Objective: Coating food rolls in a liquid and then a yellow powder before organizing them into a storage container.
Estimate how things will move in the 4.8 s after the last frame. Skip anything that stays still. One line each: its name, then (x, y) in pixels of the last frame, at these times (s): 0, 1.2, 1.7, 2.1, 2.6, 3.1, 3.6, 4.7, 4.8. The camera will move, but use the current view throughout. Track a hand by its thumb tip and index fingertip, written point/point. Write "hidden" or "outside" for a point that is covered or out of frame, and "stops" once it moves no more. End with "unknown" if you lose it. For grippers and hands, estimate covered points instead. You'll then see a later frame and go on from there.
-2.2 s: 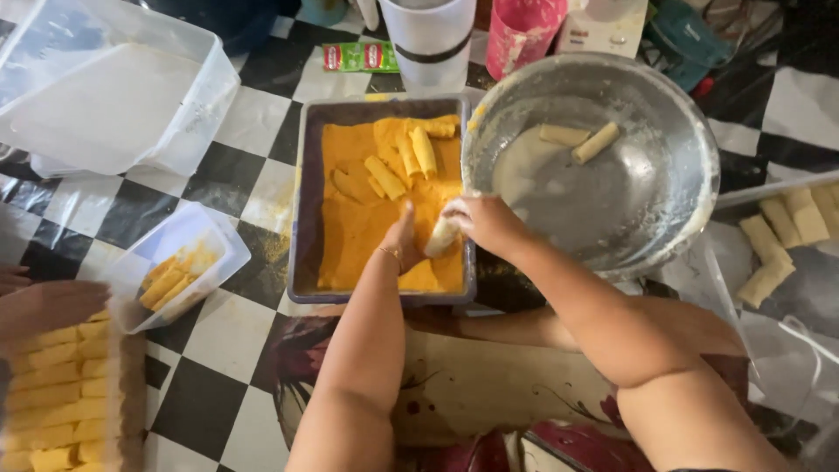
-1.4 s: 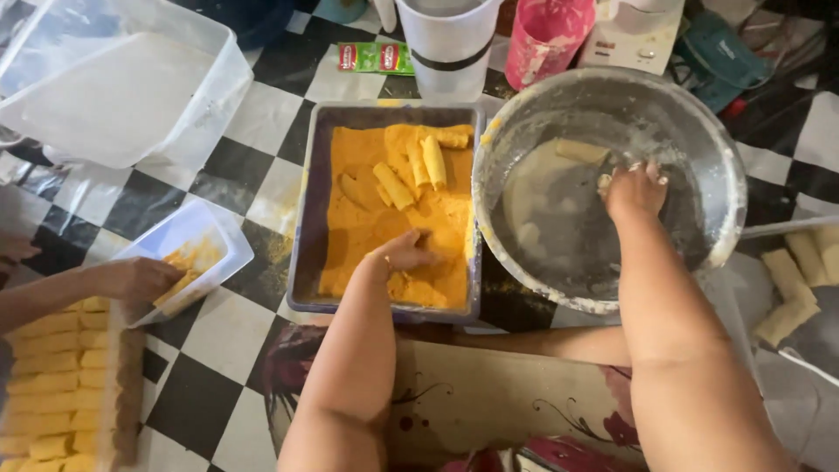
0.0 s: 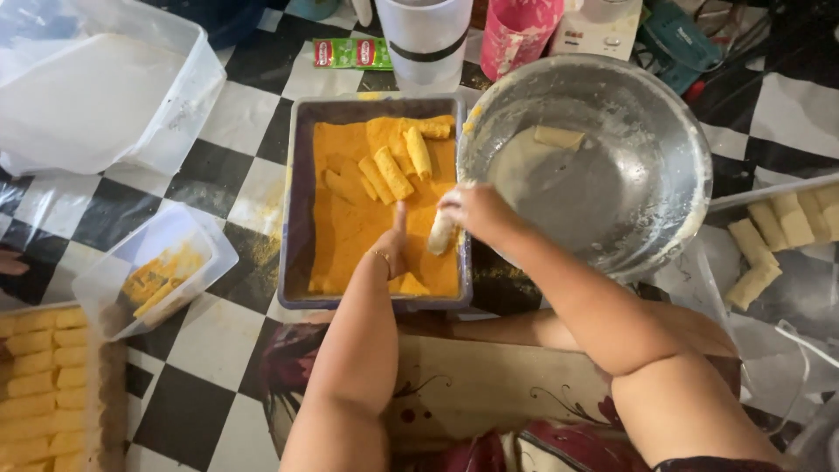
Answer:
food roll: (442, 232) (428, 228) (399, 154) stops
food roll: (558, 138) (505, 208) (487, 182) (431, 242) (420, 242) (432, 242) (428, 234) (412, 232) (422, 238)
left hand: (402, 211)/(422, 234) (436, 253)/(423, 244) (432, 272)/(421, 262) (436, 252)/(425, 240) (395, 219)/(388, 225) (434, 266)/(426, 242) (439, 240)/(423, 226) (427, 238)/(415, 231) (433, 257)/(417, 237)
right hand: (447, 207)/(442, 204) (503, 198)/(500, 197) (483, 213)/(482, 165) (470, 196)/(462, 192) (553, 204)/(555, 195) (554, 203)/(555, 195) (554, 209)/(552, 200) stops

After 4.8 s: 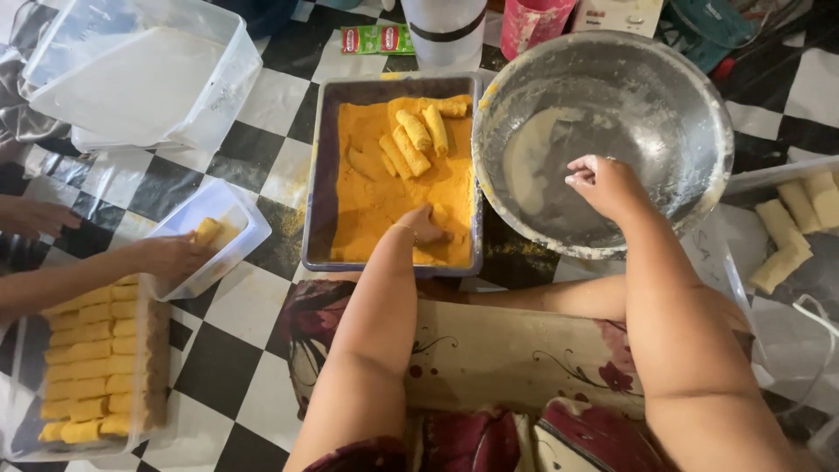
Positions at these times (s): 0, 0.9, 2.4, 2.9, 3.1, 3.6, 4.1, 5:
food roll: (439, 218) (408, 181) (400, 145) stops
food roll: (395, 157) (395, 157) (424, 218) (409, 230) (409, 230) (404, 225) (390, 170) (399, 175)
left hand: (450, 236)/(434, 217) (421, 202)/(410, 195) (425, 237)/(411, 211) (387, 185)/(397, 186) (375, 177)/(370, 179) (399, 208)/(403, 215) (376, 172)/(378, 149) (404, 190)/(390, 174)

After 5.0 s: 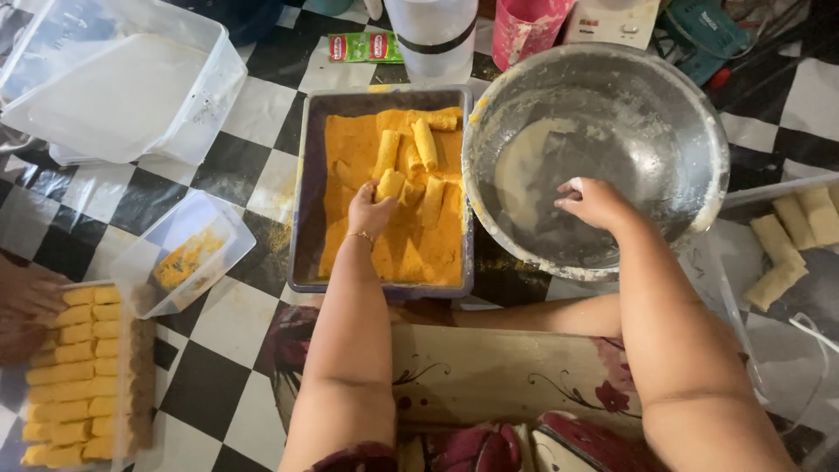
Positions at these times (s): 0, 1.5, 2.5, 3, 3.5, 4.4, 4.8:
food roll: (412, 194) (336, 167) (185, 275) hidden hidden hidden hidden
food roll: (431, 201) (340, 155) (168, 264) hidden hidden hidden hidden
food roll: (387, 152) (387, 152) (386, 160) (373, 190) (363, 173) (184, 276) (189, 274)
food roll: (388, 186) (308, 153) (146, 288) hidden hidden hidden hidden
left hand: (394, 201)/(380, 184) (317, 156)/(318, 153) (388, 159)/(362, 140) (365, 156)/(358, 174) (368, 149)/(346, 146) (104, 276)/(146, 280) (323, 122)/(321, 120)
right hand: (563, 204)/(563, 192) (578, 215)/(581, 201) (572, 220)/(576, 203) (568, 218)/(570, 201) (569, 222)/(573, 206) (579, 218)/(590, 201) (579, 225)/(585, 208)

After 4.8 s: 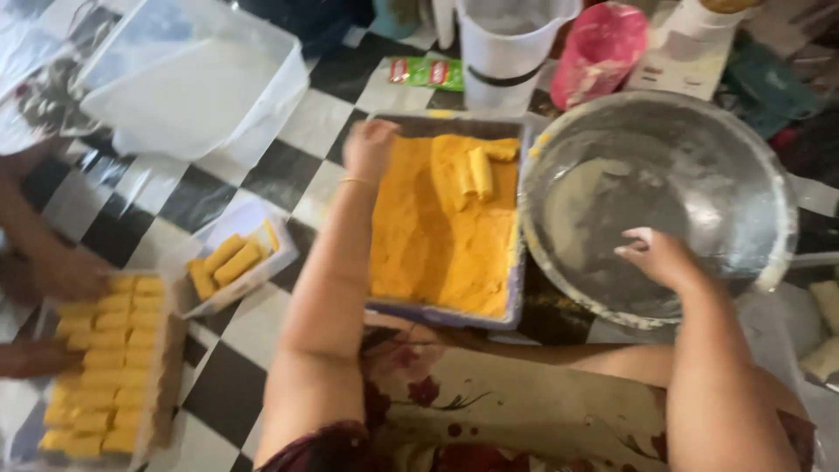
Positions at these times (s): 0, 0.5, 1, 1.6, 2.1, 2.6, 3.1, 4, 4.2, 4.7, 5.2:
food roll: (481, 173) (468, 200) (420, 247) (416, 240) (416, 240) (416, 240) (416, 244) (424, 238) stops
food roll: (498, 151) (470, 174) (428, 219) (424, 169) (430, 185) (427, 180) (427, 180) (437, 183) (461, 196) (334, 150) (211, 254)
food roll: (465, 176) (453, 204) (440, 234) (439, 232) (439, 232) (439, 232) (436, 229) (443, 210) (460, 220) (368, 170) (216, 272)
left hand: (384, 130)/(381, 128) (487, 178)/(466, 171) (448, 205)/(407, 206) (419, 168)/(416, 152) (428, 157)/(427, 134) (464, 203)/(442, 204) (438, 237)/(433, 214) (453, 206)/(429, 184) (474, 216)/(445, 183) (355, 158)/(348, 152) (233, 205)/(224, 206)

